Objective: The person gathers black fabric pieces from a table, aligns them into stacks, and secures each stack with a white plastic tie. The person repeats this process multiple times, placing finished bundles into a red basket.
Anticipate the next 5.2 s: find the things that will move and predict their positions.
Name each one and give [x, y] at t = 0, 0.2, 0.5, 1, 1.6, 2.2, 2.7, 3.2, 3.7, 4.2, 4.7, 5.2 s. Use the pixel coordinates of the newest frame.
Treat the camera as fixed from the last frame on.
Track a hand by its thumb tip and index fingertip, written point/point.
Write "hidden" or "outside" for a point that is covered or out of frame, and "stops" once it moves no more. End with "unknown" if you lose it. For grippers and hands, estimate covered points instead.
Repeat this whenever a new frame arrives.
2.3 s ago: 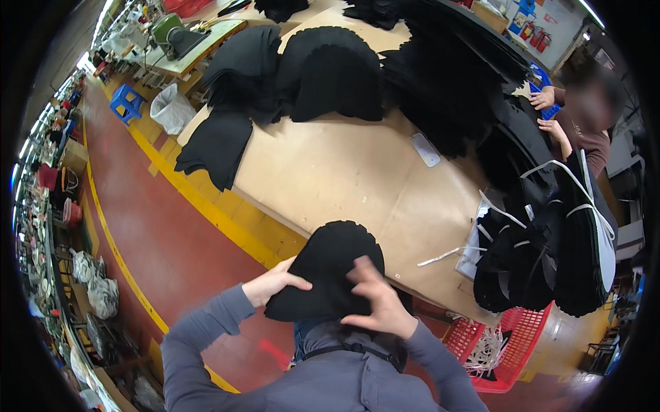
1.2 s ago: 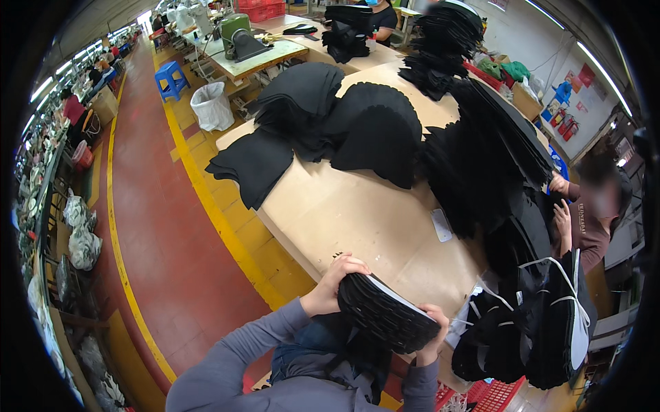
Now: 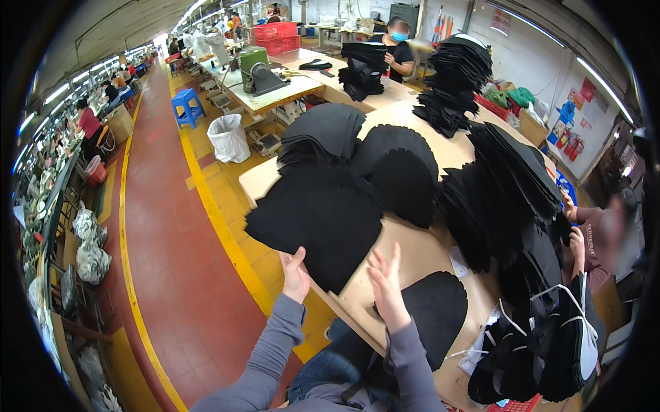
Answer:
stack of black fabric pieces with gray patch: [315, 221] [340, 257] [357, 270] [352, 252] [357, 251] [356, 250] [356, 249] [362, 245] [365, 258] [354, 244] [332, 250] [342, 254]
left hand: [301, 245]/[289, 229] [291, 245]/[300, 238] [303, 238]/[308, 230] [352, 151]/[344, 130] [344, 160]/[348, 149] [326, 163]/[329, 135] [314, 136]/[316, 132] [353, 295]/[353, 284] [344, 297]/[335, 269] [349, 262]/[335, 237] [333, 254]/[319, 234] [349, 297]/[344, 273]
right hand: [369, 269]/[390, 243] [387, 254]/[397, 241] [403, 294]/[416, 274] [376, 259]/[377, 251] [403, 241]/[378, 251] [381, 249]/[377, 251] [386, 243]/[376, 249] [380, 255]/[381, 251] [427, 271]/[449, 235] [437, 243]/[427, 228] [347, 258]/[365, 222] [380, 303]/[420, 239]

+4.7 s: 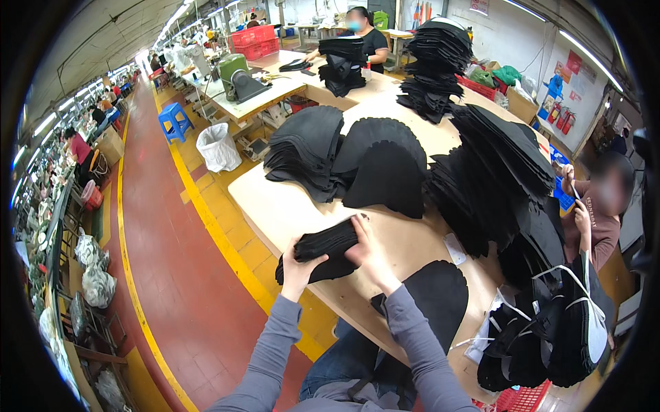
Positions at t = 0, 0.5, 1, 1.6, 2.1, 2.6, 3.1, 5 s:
stack of black fabric pieces with gray patch: [325, 252] [335, 255] [362, 272] [360, 298] [330, 282] [351, 288] [351, 292] [358, 299]
left hand: [327, 256]/[311, 237] [349, 297]/[341, 273] [309, 283]/[326, 260] [330, 289]/[315, 255] [339, 305]/[322, 301] [360, 307]/[355, 295] [355, 311]/[352, 296] [357, 320]/[355, 305]
right hand: [340, 258]/[355, 220] [375, 301]/[411, 232] [422, 298]/[442, 270] [427, 270]/[432, 250] [352, 299]/[359, 279] [361, 306]/[368, 285] [363, 307]/[377, 295] [361, 316]/[379, 310]

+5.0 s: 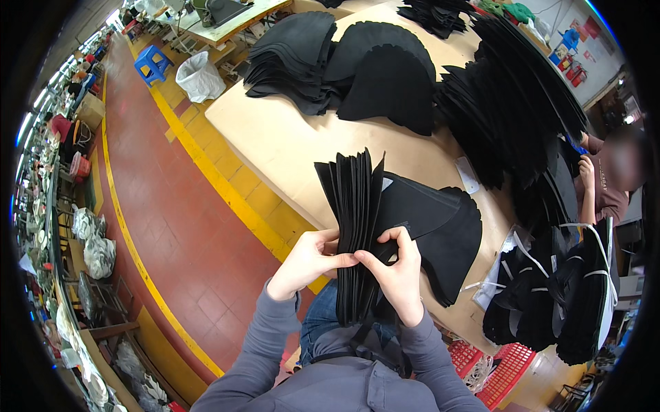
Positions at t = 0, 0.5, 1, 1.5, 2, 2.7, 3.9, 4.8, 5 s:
stack of black fabric pieces with gray patch: [359, 229] [363, 227] [367, 226] [370, 226] [372, 226] [376, 226] [377, 224] stops
left hand: [358, 256]/[355, 235] [360, 256]/[357, 226] [362, 258]/[358, 224] [364, 260]/[360, 229] [364, 261]/[361, 234] [362, 263]/[359, 228] [360, 265]/[352, 221] stops
right hand: [362, 250]/[384, 243] [371, 245]/[378, 239] [380, 243]/[386, 240] [369, 248]/[384, 241] [379, 245]/[390, 232] [379, 245]/[389, 234] [362, 250]/[371, 240] stops

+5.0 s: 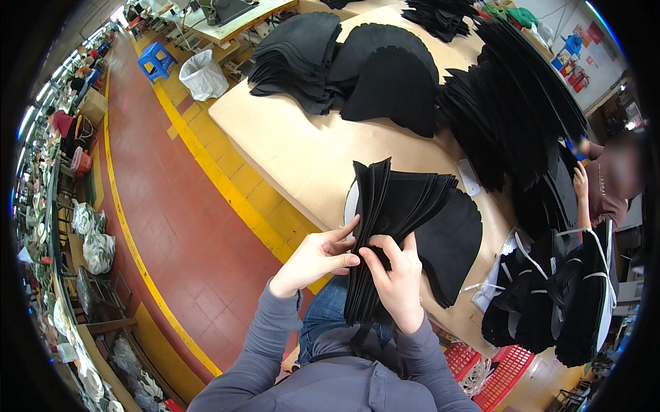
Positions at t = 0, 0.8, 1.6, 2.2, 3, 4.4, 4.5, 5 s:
stack of black fabric pieces with gray patch: [382, 225] [414, 253] [429, 238] [421, 252] [388, 268] [415, 253] stops
white plastic tie: hidden hidden hidden hidden hidden [441, 337] [450, 327] [406, 325]
left hand: [359, 258]/[352, 220] [268, 164]/[257, 155] [415, 204]/[402, 197] [393, 266]/[390, 227] [360, 258]/[369, 227] [416, 321]/[435, 320] [395, 275]/[406, 279] [333, 201]/[338, 195]
right hand: [365, 251]/[373, 242] [418, 271]/[446, 249] [455, 276]/[461, 271] [440, 283]/[461, 268] [426, 289]/[451, 270] [453, 348]/[453, 347] [480, 357]/[482, 352] [482, 397]/[500, 384]

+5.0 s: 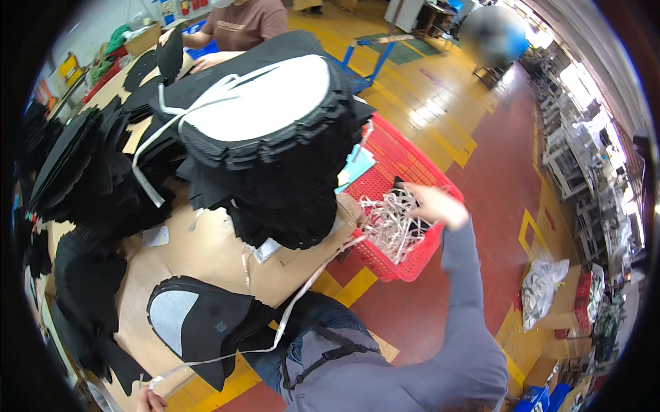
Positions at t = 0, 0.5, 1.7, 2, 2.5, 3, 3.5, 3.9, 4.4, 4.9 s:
stack of black fabric pieces with gray patch: [204, 324] [204, 324] [203, 318] [211, 320] [211, 320] [211, 320] [211, 320] [262, 349] [187, 350] [212, 326]
white plastic tie: [280, 332] [214, 399] [224, 339] [214, 322] [210, 319] [225, 359] [221, 314] [274, 349] [155, 322] [242, 296]
left hand: [147, 391]/[146, 384] outside [190, 344]/[166, 340] [257, 362]/[248, 355] [252, 337]/[254, 337] [219, 405]/[211, 390] [198, 348]/[206, 343] [247, 373]/[254, 364] [160, 369]/[157, 360] [184, 372]/[177, 361]
right hand: [414, 231]/[407, 201] [246, 359]/[252, 357] [229, 307]/[223, 273] [169, 271]/[156, 263] [159, 294]/[171, 285] [223, 295]/[230, 293] [249, 272]/[249, 280] [289, 307]/[284, 317] [190, 279]/[170, 291] [230, 269]/[241, 268]

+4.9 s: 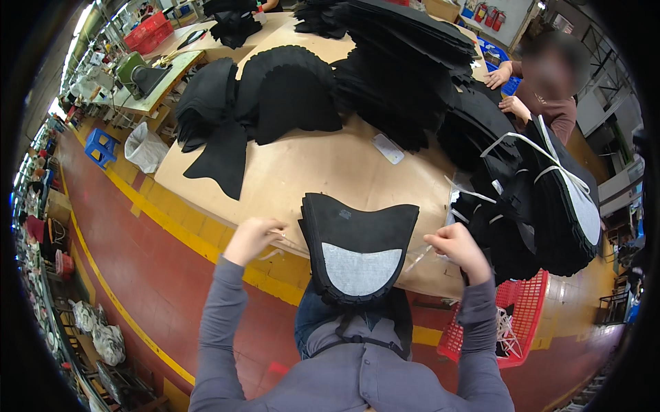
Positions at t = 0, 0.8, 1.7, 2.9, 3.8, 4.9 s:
white plastic tie: [415, 260] [339, 243] [350, 216] [275, 238] [322, 227] [341, 228]
left hand: [281, 235]/[289, 224] [317, 239]/[329, 242] [331, 207]/[338, 208] [269, 202]/[275, 203] [321, 232]/[326, 232] [312, 223]/[319, 233]
right hand: [428, 237]/[432, 245] [323, 200]/[332, 204] [306, 246]/[309, 244] [442, 232]/[434, 233] [329, 236]/[326, 223] [437, 205]/[451, 181]

